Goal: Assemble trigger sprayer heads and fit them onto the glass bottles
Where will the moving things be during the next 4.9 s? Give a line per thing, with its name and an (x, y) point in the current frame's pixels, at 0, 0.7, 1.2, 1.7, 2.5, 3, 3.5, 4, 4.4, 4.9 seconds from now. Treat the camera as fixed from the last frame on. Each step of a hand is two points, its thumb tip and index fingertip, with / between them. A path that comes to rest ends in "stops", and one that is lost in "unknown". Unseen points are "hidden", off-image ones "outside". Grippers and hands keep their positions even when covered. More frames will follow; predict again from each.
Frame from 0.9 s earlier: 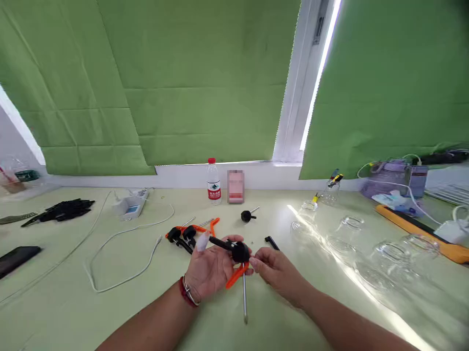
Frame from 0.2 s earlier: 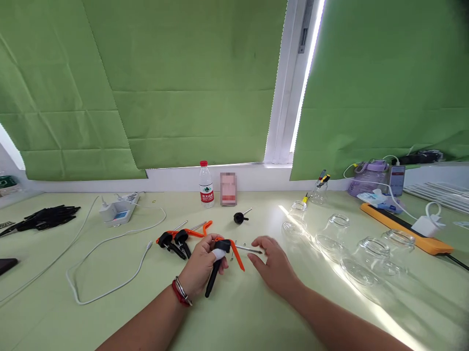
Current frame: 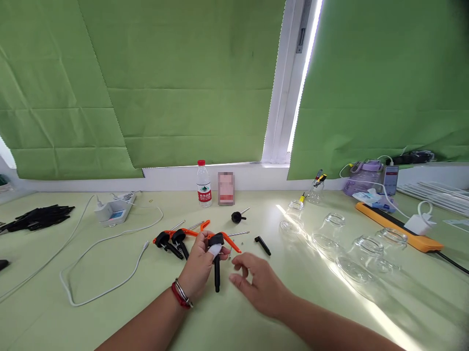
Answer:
black sprayer head with orange trigger: (216, 242) (185, 230) (196, 234) stops
black sprayer head with metal nozzle: (237, 216) (237, 216) (235, 216) (242, 213) (234, 262) (222, 261) (220, 262) (221, 262) (221, 262) (223, 266)
orange trigger lever: (204, 225) (204, 227) (227, 212) (235, 213) (224, 270) (247, 240) (250, 239) (244, 254) (242, 257) (241, 263)
left hand: (222, 243)/(217, 236) (191, 229)/(185, 218) (201, 237)/(197, 222) (198, 236)/(195, 234) (226, 243)/(238, 244) (232, 272)/(236, 251) (228, 274)/(237, 261) (236, 283)/(233, 248) (238, 279)/(233, 261) (240, 283)/(232, 266)
right hand: (235, 277)/(234, 268) (201, 237)/(208, 239) (237, 216)/(236, 219) (245, 219)/(244, 223) (240, 276)/(234, 276) (257, 249)/(253, 260) (261, 245)/(262, 260) (254, 253)/(257, 268) (254, 257)/(257, 270) (251, 263)/(258, 274)

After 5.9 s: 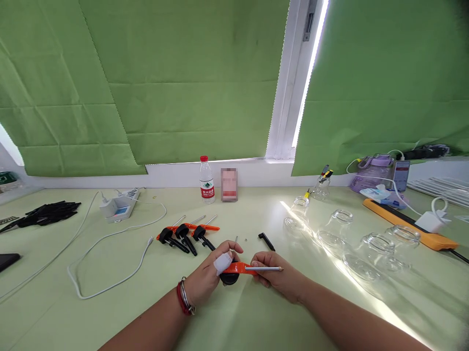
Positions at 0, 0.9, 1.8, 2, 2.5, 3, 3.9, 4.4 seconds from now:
black sprayer head with metal nozzle: (229, 274) (219, 251) (231, 265) (232, 264) (233, 265) (230, 260) (227, 257) (218, 246)
orange trigger lever: (239, 267) (228, 241) (239, 254) (239, 254) (233, 256) (229, 253) (232, 243) (221, 231)
thin metal pin: (237, 239) (234, 264) (232, 242) (233, 241) (229, 246) (226, 277) (236, 271) (229, 253)
black plastic tube: (267, 241) (267, 241) (267, 241) (267, 241) (267, 241) (267, 241) (258, 240) (255, 240)
left hand: (233, 253)/(242, 254) (219, 234)/(224, 235) (232, 243)/(237, 257) (232, 243)/(237, 256) (232, 243)/(234, 259) (228, 240)/(237, 251) (235, 256)/(236, 248) (225, 239)/(224, 236)
right hand: (249, 261)/(258, 274) (245, 293)/(232, 290) (236, 232)/(237, 231) (234, 229)/(237, 228) (231, 243)/(230, 244) (232, 273)/(225, 261) (257, 228)/(257, 226) (255, 243)/(257, 243)

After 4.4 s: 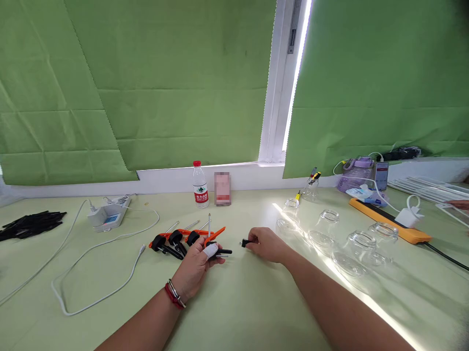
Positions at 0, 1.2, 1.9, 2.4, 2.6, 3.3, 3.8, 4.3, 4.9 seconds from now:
black sprayer head with metal nozzle: (213, 251) (208, 249) (210, 243) (215, 237) (217, 237) (218, 237) (217, 254) (221, 281) (220, 282)
orange trigger lever: (215, 235) (214, 234) (216, 237) (212, 251) (212, 253) (209, 261) (207, 268) (203, 296) (202, 295)
thin metal pin: (224, 256) (222, 256) hidden hidden hidden (220, 247) hidden hidden hidden
black plastic tube: (248, 243) (235, 255) (222, 256) (224, 264) (227, 270) (228, 275) (220, 275) hidden hidden
small metal nut: (239, 243) (239, 243) (239, 243) (239, 243) (239, 243) (239, 243) (239, 243) (240, 246) (226, 256)
left hand: (219, 243)/(218, 240) (223, 258)/(216, 240) (213, 246)/(212, 233) (235, 281)/(214, 225) (237, 292)/(214, 225) (232, 287)/(223, 228) (231, 293)/(220, 236) (223, 262)/(230, 257) (224, 262)/(233, 257)
right hand: (250, 245)/(251, 245) (235, 257)/(235, 258) (222, 261)/(222, 257) (224, 259)/(224, 258) (224, 259)/(223, 261) (225, 259)/(223, 262) (241, 236)/(242, 241) (244, 245)/(240, 249) (231, 257)/(229, 257)

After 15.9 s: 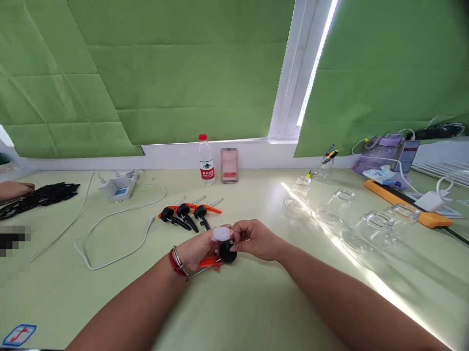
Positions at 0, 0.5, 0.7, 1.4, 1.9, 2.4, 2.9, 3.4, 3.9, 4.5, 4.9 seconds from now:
black sprayer head with metal nozzle: (228, 252) (228, 252) (228, 252) (228, 252) (227, 253) (224, 217) (226, 226) (217, 221) stops
orange trigger lever: (210, 262) (209, 262) (209, 262) (209, 263) (209, 263) (229, 232) (241, 228) (231, 218) (225, 214) stops
black plastic tube: hidden hidden hidden (224, 242) (223, 239) (209, 217) (228, 255) (231, 241) (234, 232) (236, 231) (238, 232)
left hand: (233, 233)/(238, 239) (232, 233)/(237, 239) (233, 234)/(236, 240) (231, 229)/(239, 240) (224, 221)/(238, 243) (201, 209)/(223, 204) (231, 235)/(235, 217) (220, 222)/(222, 219) (222, 221)/(221, 208) (225, 222)/(227, 213) (224, 222)/(226, 212)
right hand: (231, 252)/(237, 242) (231, 252)/(237, 243) (231, 252)/(237, 243) (230, 251)/(232, 241) (229, 250)/(226, 238) (232, 228)/(231, 219) (242, 222)/(235, 226) (247, 215)/(240, 212) (233, 238)/(234, 218) (234, 238)/(234, 218) (278, 188)/(303, 173)

